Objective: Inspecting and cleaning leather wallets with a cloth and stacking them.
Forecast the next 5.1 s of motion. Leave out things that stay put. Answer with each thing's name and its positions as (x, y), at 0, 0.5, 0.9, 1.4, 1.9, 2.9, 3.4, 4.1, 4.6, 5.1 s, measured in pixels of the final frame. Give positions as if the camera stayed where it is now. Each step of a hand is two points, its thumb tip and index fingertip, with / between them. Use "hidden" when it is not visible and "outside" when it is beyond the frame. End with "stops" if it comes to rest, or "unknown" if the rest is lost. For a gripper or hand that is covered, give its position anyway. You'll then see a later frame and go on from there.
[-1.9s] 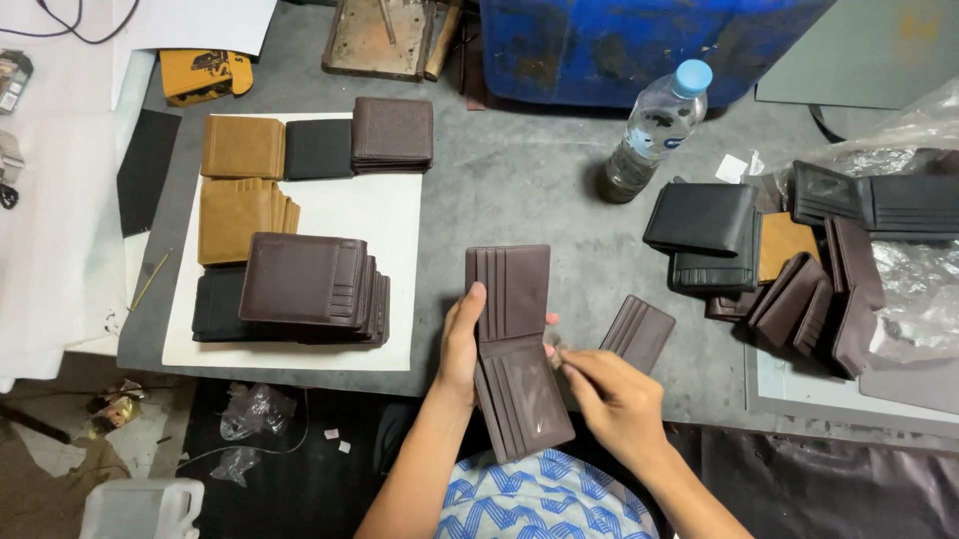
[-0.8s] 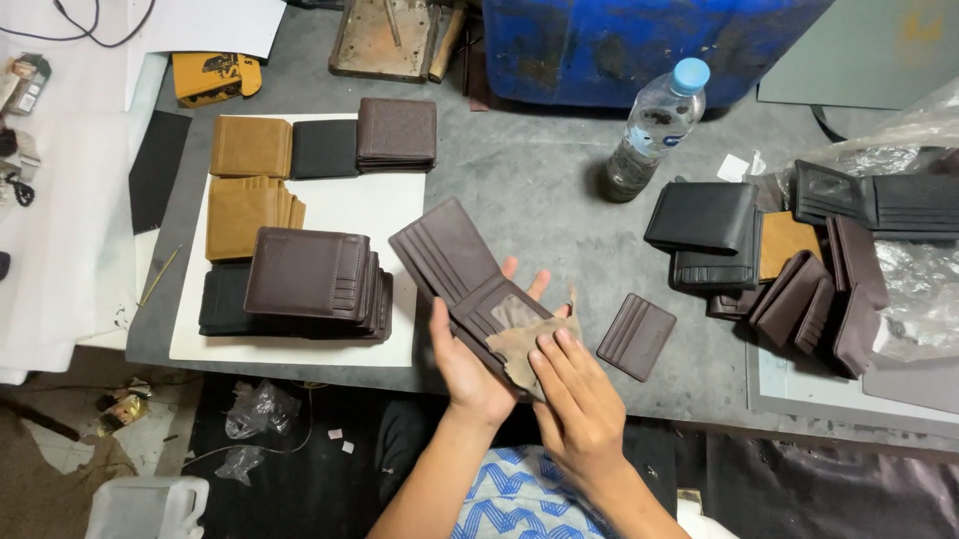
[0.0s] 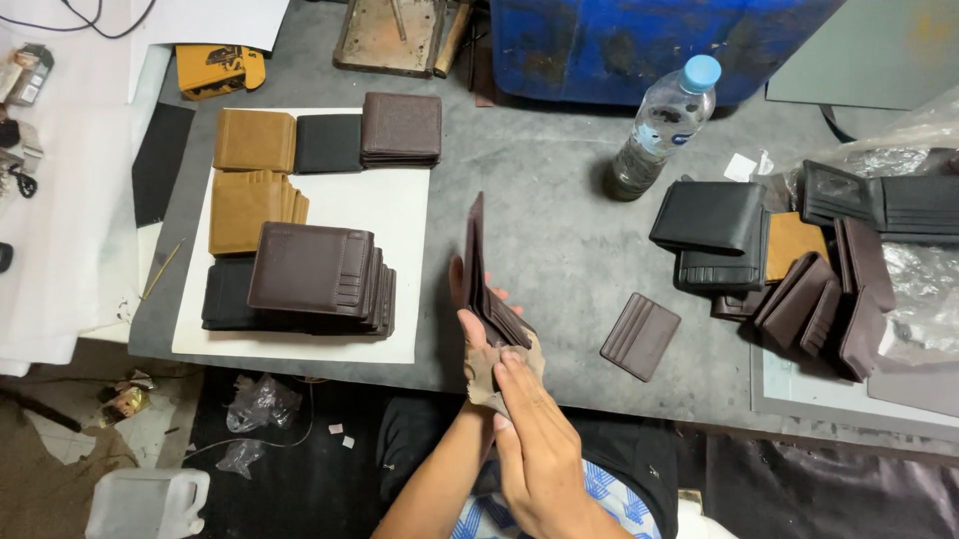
dark brown leather bifold wallet: (485, 296) (500, 309) (531, 347) (543, 330) (526, 374) (553, 333) (558, 338) (515, 291) (524, 303) (524, 340)
small beige cleaning cloth: (498, 370) (488, 368) (573, 380) (581, 344) (534, 333) (595, 296) (673, 268) (556, 454) (698, 373) (685, 346)
left hand: (459, 317)/(471, 275) (436, 304)/(462, 268) (482, 277)/(535, 276) (539, 303)/(567, 328) (538, 317)/(552, 388) (547, 313)/(560, 340) (536, 314)/(576, 356) (478, 278)/(547, 287) (477, 289)/(552, 284) (479, 303)/(507, 289)
right hand: (505, 413)/(502, 366) (487, 398)/(483, 351) (592, 389)/(583, 370) (606, 346)/(589, 326) (575, 356)/(548, 343) (606, 304)/(592, 307) (713, 294)/(696, 252) (587, 409)/(559, 403) (679, 354)/(694, 333) (647, 345)/(694, 317)

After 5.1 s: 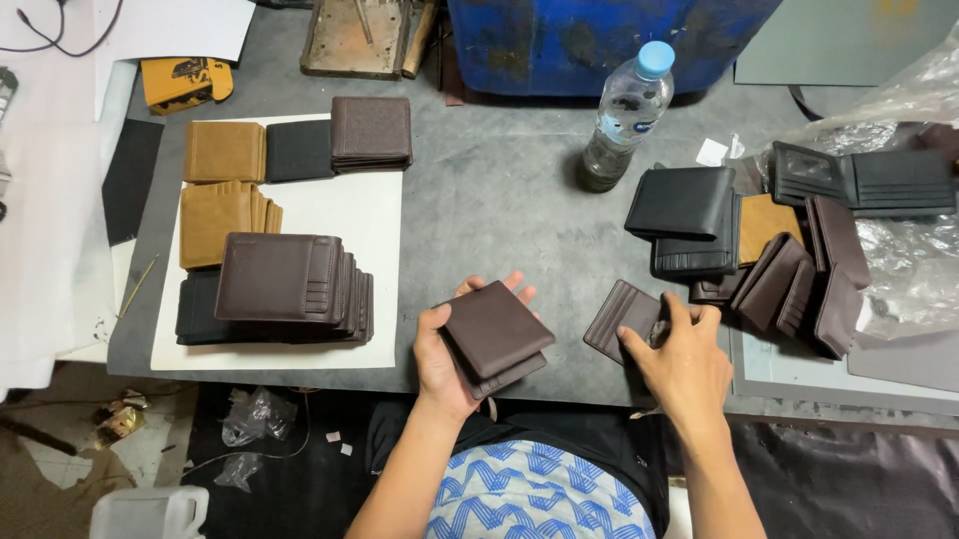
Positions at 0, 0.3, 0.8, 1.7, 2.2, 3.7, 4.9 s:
dark brown leather bifold wallet: (496, 335) (486, 341) (503, 354) (475, 313) (492, 331) (472, 332) (512, 326)
small beige cleaning cloth: (661, 332) (657, 332) (531, 327) (471, 327) (561, 343) (628, 354) (546, 409)
dark brown leather card holder insert: (623, 320) (623, 320) (623, 320) (623, 320) (623, 320) (623, 320) (547, 337)
left hand: (448, 301)/(477, 286) (454, 336)/(476, 279) (486, 322)/(508, 290) (431, 299)/(471, 256) (436, 311)/(477, 269) (409, 296)/(474, 268) (488, 307)/(529, 273)
right hand: (623, 333)/(669, 303) (625, 334)/(664, 295) (573, 344)/(566, 324) (447, 438)/(449, 357) (541, 350)/(530, 329) (638, 333)/(637, 334) (524, 387)/(541, 385)

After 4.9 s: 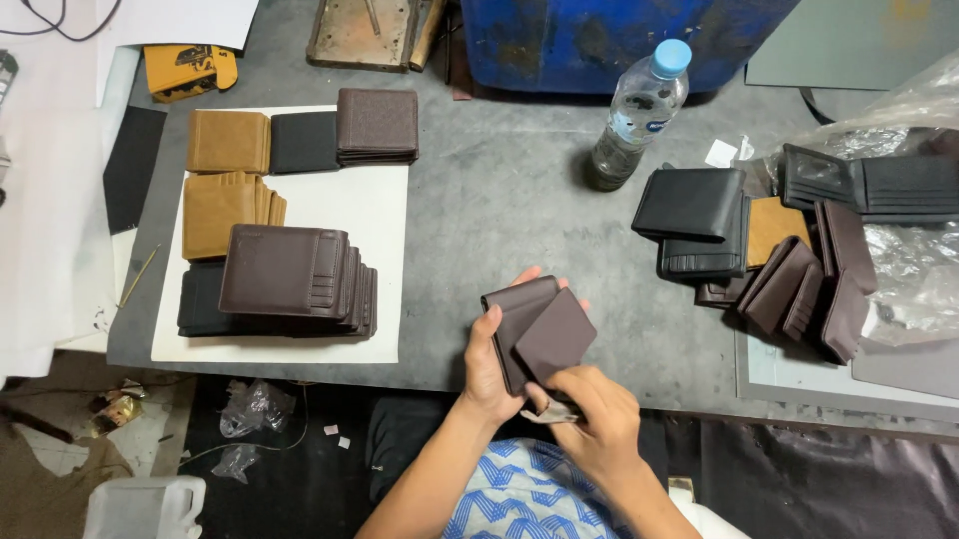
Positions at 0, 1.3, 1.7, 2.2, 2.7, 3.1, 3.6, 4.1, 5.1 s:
dark brown leather bifold wallet: (520, 326) (491, 337) (503, 334) (504, 338) (516, 380) (520, 385) (511, 360) (526, 369) (529, 389)
small beige cleaning cloth: (553, 410) (522, 324) (598, 334) (581, 398) (609, 373) (617, 365) (574, 428) (582, 373) (603, 367)
dark brown leather card holder insert: (556, 338) (507, 348) (519, 348) (571, 319) (578, 313) (588, 301) (563, 337) (533, 368) (580, 314)
left hand: (497, 307)/(537, 273) (468, 317)/(508, 280) (476, 314)/(513, 275) (471, 305)/(508, 275) (491, 311)/(575, 343) (502, 324)/(550, 331) (497, 324)/(541, 302) (523, 352)/(563, 316) (519, 318)/(587, 362)
right hand: (531, 389)/(548, 386) (527, 354)/(527, 307) (622, 319)/(611, 307) (610, 340)/(604, 388) (627, 306)/(624, 284) (633, 301)/(637, 278) (542, 376)/(548, 388) (544, 367)/(578, 313) (610, 312)/(623, 282)

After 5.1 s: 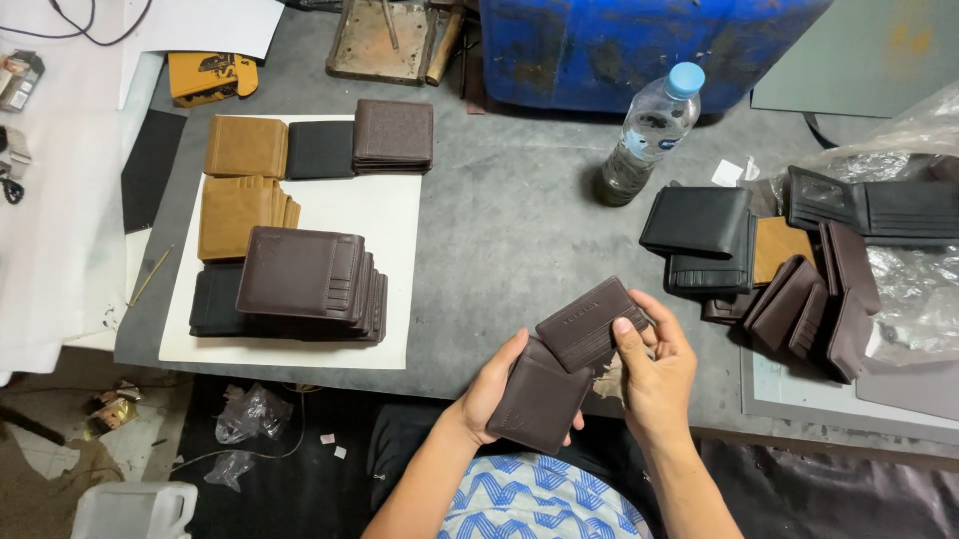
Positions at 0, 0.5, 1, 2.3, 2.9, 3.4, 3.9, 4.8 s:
dark brown leather bifold wallet: (538, 397) (535, 400) (535, 404) (534, 382) (520, 379) (526, 382) (529, 387) (534, 379)
small beige cleaning cloth: (611, 377) (611, 384) (614, 385) (583, 374) (572, 361) hidden hidden (589, 381)
dark brown leather card holder insert: (590, 323) (580, 344) (570, 356) (539, 345) (523, 340) (533, 344) (539, 349) (536, 341)
left hand: (530, 326)/(596, 372) (528, 329)/(594, 372) (537, 335)/(593, 386) (502, 320)/(562, 334) (483, 311)/(557, 321) (506, 317)/(566, 322) (515, 322)/(575, 330) (491, 319)/(570, 310)
right hand: (620, 322)/(632, 293) (604, 338)/(609, 311) (598, 343)/(600, 318) (560, 375)/(554, 333) (558, 364)/(553, 332) (570, 348)/(561, 337) (569, 348)/(559, 347) (591, 355)/(559, 326)

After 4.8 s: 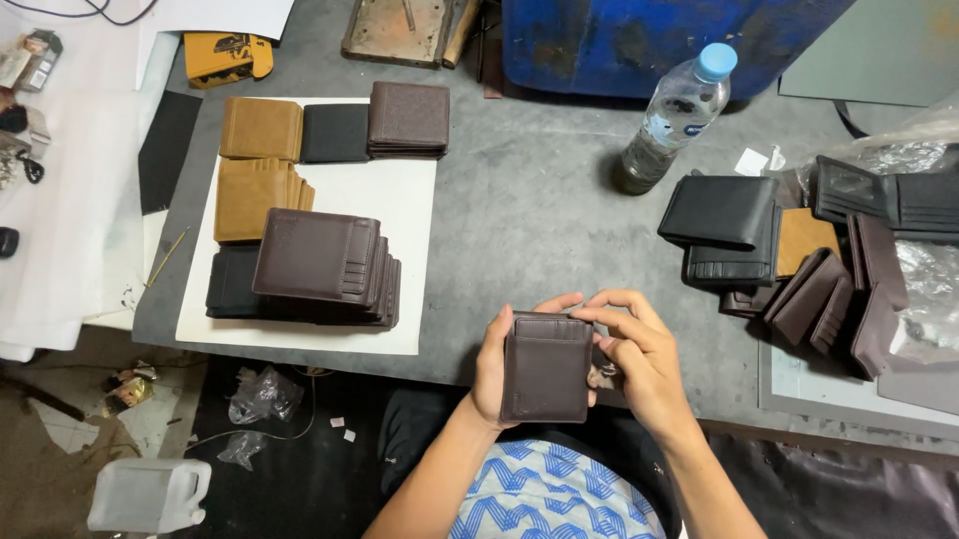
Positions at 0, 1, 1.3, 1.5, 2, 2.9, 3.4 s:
dark brown leather bifold wallet: (547, 368) (518, 341) (497, 316) (481, 333) (500, 306) (536, 309) (429, 324)
small beige cleaning cloth: (602, 371) (610, 327) (490, 334) (511, 302) (533, 287) (607, 303) (498, 314)
dark brown leather card holder insert: (550, 329) (508, 304) (479, 292) (477, 304) (483, 304) (493, 302) (395, 318)
left hand: (505, 306)/(585, 299) (466, 308)/(520, 278) (439, 303)/(483, 270) (444, 310)/(496, 276) (474, 307)/(468, 270) (481, 333)/(472, 302) (381, 365)/(366, 335)
right hand: (605, 345)/(574, 315) (612, 342)/(633, 305) (447, 441)/(455, 352) (488, 341)/(500, 279) (539, 324)/(545, 290) (601, 308)/(580, 313) (477, 338)/(461, 315)

